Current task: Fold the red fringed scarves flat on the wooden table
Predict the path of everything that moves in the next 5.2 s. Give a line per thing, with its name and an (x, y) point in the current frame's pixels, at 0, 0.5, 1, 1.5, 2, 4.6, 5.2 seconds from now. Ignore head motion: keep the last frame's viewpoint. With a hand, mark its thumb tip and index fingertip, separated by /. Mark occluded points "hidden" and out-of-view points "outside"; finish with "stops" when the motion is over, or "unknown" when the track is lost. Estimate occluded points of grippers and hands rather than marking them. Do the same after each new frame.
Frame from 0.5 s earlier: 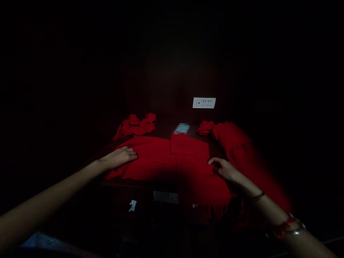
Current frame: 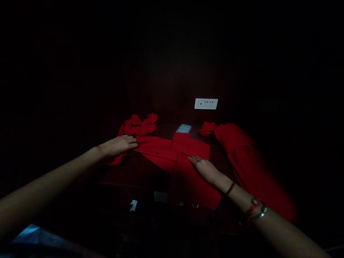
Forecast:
left hand: (133, 147)/(136, 147) (150, 145)/(151, 144) (173, 153)/(175, 148) (179, 168)/(182, 162) (182, 165)/(181, 168) (176, 146)/(170, 140) (182, 147)/(176, 139)
right hand: (195, 164)/(186, 158) (201, 163)/(193, 149) (212, 171)/(206, 160) (209, 166)/(208, 161) (214, 158)/(208, 154) (188, 166)/(189, 156) (215, 152)/(214, 150)

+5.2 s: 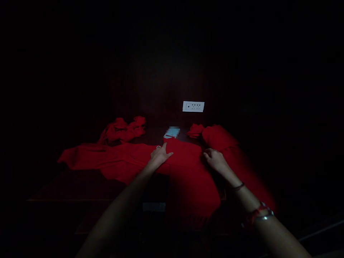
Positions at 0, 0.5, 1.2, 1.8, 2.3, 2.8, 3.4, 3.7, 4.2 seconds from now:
left hand: (172, 152)/(165, 143) (174, 161)/(168, 149) (195, 176)/(202, 170) (197, 178)/(204, 167) (199, 179)/(203, 167) (195, 175)/(202, 171) unknown
right hand: (204, 154)/(203, 153) (204, 154)/(201, 151) (204, 159)/(200, 152) (199, 154)/(200, 148) (202, 154)/(201, 147) (201, 161)/(201, 149) (200, 156)/(202, 149) (201, 154)/(200, 145) (199, 148)/(199, 138)

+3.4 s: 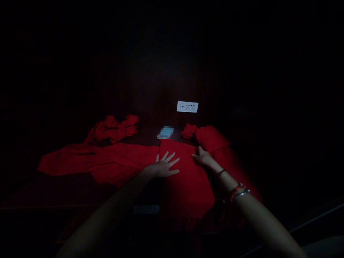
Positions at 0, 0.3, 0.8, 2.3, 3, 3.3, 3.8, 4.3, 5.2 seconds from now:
red fringed scarf: (172, 168) (170, 167) (169, 166) (163, 162) (162, 161) (163, 162) (163, 166) stops
right hand: (194, 156)/(196, 150) (194, 154)/(194, 146) (192, 148)/(193, 139) (159, 136)/(161, 138) (160, 135)/(159, 133) (162, 154)/(161, 147) (162, 161)/(161, 151) unknown

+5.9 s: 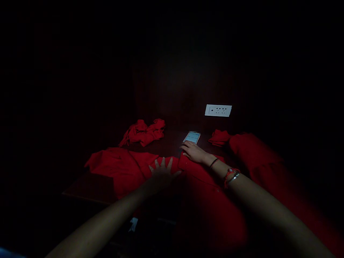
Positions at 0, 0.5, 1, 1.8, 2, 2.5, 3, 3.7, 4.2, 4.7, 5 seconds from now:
red fringed scarf: (187, 175) (189, 177) (190, 174) (188, 179) (191, 182) (191, 185) (194, 179) (193, 178) (190, 176) (188, 177) (199, 176)
left hand: (179, 171)/(170, 158) (189, 152)/(182, 150) (194, 136)/(195, 129) (181, 167)/(180, 157) (189, 168)/(190, 157) (197, 179)/(200, 166) (195, 168)/(195, 156) (190, 167)/(190, 157) (182, 166)/(172, 156) (178, 173)/(169, 158) (144, 167)/(139, 152)
right hand: (183, 153)/(180, 149) (193, 173)/(193, 162) (212, 152)/(210, 152) (195, 170)/(195, 159) unknown

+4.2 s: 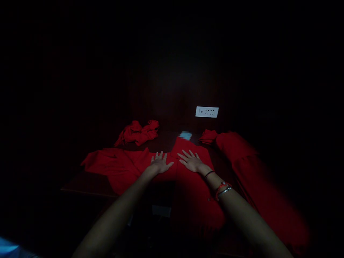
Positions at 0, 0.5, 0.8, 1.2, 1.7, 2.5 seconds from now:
red fringed scarf: (182, 171) (179, 171) (189, 170) stops
left hand: (174, 162)/(165, 153) (170, 167)/(162, 155) (139, 164)/(134, 151) (115, 133)/(116, 131) (131, 149)/(127, 149) (167, 150)/(167, 148)

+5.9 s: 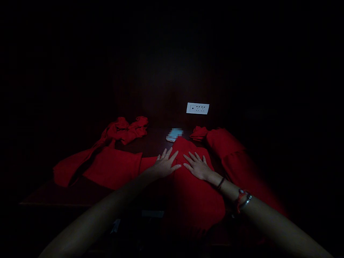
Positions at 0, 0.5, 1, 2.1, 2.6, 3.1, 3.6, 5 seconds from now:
left hand: (180, 167)/(177, 153) (177, 169)/(174, 157) (181, 160)/(180, 152) (175, 168)/(173, 155) (174, 167)/(173, 153) (175, 169)/(173, 153) (169, 171)/(168, 156) (174, 153)/(172, 148)
right hand: (184, 165)/(184, 156) (182, 160)/(181, 153) (184, 165)/(184, 156) (180, 158)/(181, 150) (197, 169)/(196, 163) (193, 159)/(193, 161) (189, 175)/(184, 164) (185, 144)/(186, 140)

